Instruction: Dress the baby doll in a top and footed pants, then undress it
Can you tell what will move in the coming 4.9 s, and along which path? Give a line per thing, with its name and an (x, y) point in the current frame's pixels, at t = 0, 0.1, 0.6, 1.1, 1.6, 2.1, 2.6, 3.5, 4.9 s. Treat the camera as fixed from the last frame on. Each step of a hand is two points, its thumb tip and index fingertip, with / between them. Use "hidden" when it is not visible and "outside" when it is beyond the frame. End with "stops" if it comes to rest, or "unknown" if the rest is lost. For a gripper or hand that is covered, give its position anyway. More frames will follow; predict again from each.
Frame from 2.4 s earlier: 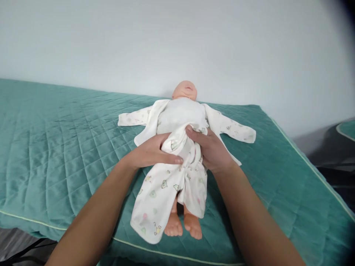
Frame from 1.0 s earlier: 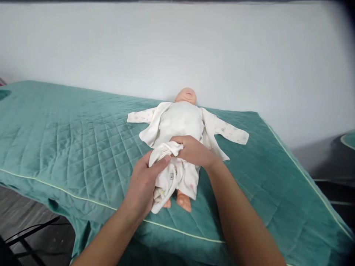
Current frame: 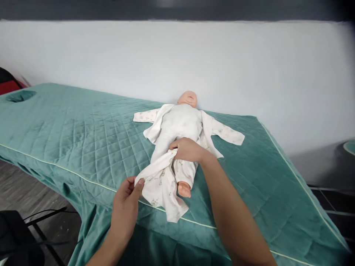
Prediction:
white patterned baby pants: (168, 180) (167, 179) (168, 171) (170, 159) (169, 155) (169, 160) (168, 158) (172, 153) (174, 156)
left hand: (145, 177)/(144, 180) (146, 171)/(144, 176) (153, 152)/(151, 154) (164, 127)/(166, 126) (165, 121)/(164, 128) (164, 137)/(165, 133) (165, 138)/(161, 137) (161, 121)/(157, 123) (162, 122)/(160, 122)
right hand: (173, 156)/(174, 157) (172, 155)/(175, 157) (172, 153)/(176, 154) (177, 140)/(176, 141) (171, 135)/(173, 135) (177, 136)/(181, 141) (170, 149)/(182, 147) (201, 119)/(203, 128) (198, 126)/(201, 129)

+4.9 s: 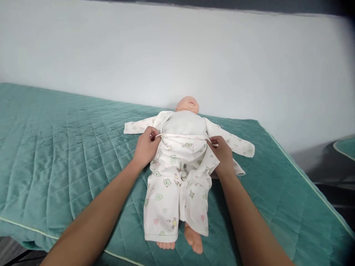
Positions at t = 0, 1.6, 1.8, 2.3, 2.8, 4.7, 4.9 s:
left hand: (160, 136)/(158, 136) (167, 144)/(169, 143) (162, 143)/(165, 138) (166, 135)/(160, 141) (165, 142)/(164, 143) (161, 148)/(163, 147) (163, 148)/(165, 147)
right hand: (205, 139)/(208, 143) (200, 148)/(202, 146) (201, 152)/(200, 146) (200, 151)/(196, 149) (200, 152)/(195, 147) (198, 149)/(196, 146) (197, 151)/(198, 145)

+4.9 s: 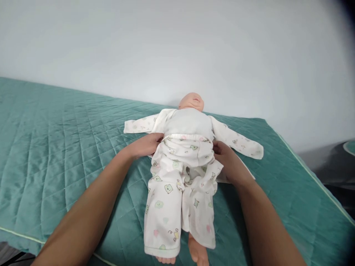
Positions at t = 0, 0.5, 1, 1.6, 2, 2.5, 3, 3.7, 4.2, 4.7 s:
left hand: (166, 150)/(168, 148) (173, 146)/(177, 142) (172, 143)/(177, 138) (165, 137)/(163, 131) (168, 136)/(168, 133) (167, 135)/(163, 131) (174, 137)/(173, 135) (176, 132)/(170, 135) (178, 120)/(172, 123) (170, 122)/(166, 124)
right hand: (202, 152)/(203, 146) (204, 150)/(202, 142) (214, 145)/(208, 143) (212, 140)/(210, 145) (212, 139)/(211, 141) (215, 136)/(216, 142) (208, 143)/(217, 149) (207, 138)/(210, 146) (203, 126)/(210, 137) (213, 124)/(212, 134)

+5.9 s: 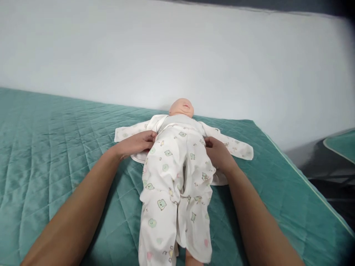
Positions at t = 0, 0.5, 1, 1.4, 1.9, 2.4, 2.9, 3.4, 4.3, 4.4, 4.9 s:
white patterned baby pants: (176, 188) (175, 188) (176, 189) (178, 188) (190, 185) (180, 184) (180, 183) (180, 184) (181, 185) (181, 185) (177, 188)
left hand: (157, 147)/(160, 143) (155, 144)/(155, 142) (155, 146)/(159, 146) (160, 148)/(166, 147) (171, 146)/(172, 140) (168, 142)/(171, 139) (166, 140)/(167, 139) (167, 142)/(170, 140) stops
right hand: (199, 148)/(200, 146) (200, 150)/(200, 152) (198, 153)/(198, 151) (196, 152)/(193, 149) unknown

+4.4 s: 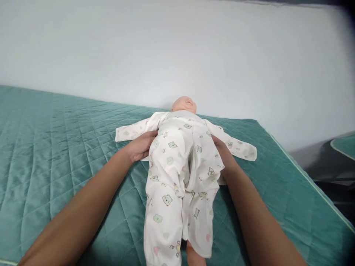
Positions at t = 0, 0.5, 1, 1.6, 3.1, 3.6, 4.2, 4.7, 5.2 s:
white patterned baby pants: (182, 185) (177, 188) (182, 191) (182, 191) (182, 184) (179, 177) (177, 188) (177, 188) (181, 187)
left hand: (169, 142)/(171, 137) (168, 141)/(171, 138) (171, 140)/(173, 139) (164, 126)/(167, 127) (167, 116)/(163, 119) (162, 128)/(167, 120) (135, 252)/(140, 231) outside outside
right hand: (198, 142)/(195, 137) (194, 149)/(192, 140) (199, 144)/(197, 142) (203, 134)/(203, 132) (193, 118)/(198, 126) (200, 131)/(193, 124) outside/(189, 265) outside/(167, 259) outside/(206, 245)

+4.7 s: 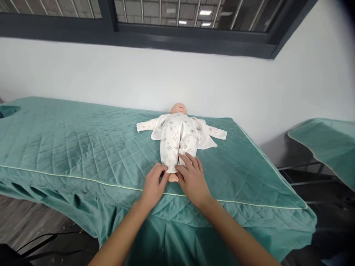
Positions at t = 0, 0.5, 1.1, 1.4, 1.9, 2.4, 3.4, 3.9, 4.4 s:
left hand: (167, 171)/(169, 173) (176, 169)/(178, 165) (190, 169)/(185, 167) (187, 167)/(186, 169) (187, 179)/(189, 175) (168, 182)/(173, 175) (167, 146)/(170, 138) (172, 143)/(174, 139) (171, 143)/(173, 141)
right hand: (179, 171)/(175, 171) (198, 175)/(193, 166) (196, 169)/(194, 171) (199, 170)/(195, 170) (201, 180)/(201, 182) (207, 166)/(204, 172) (192, 147)/(189, 141) (188, 146)/(184, 141) (187, 145)/(185, 142)

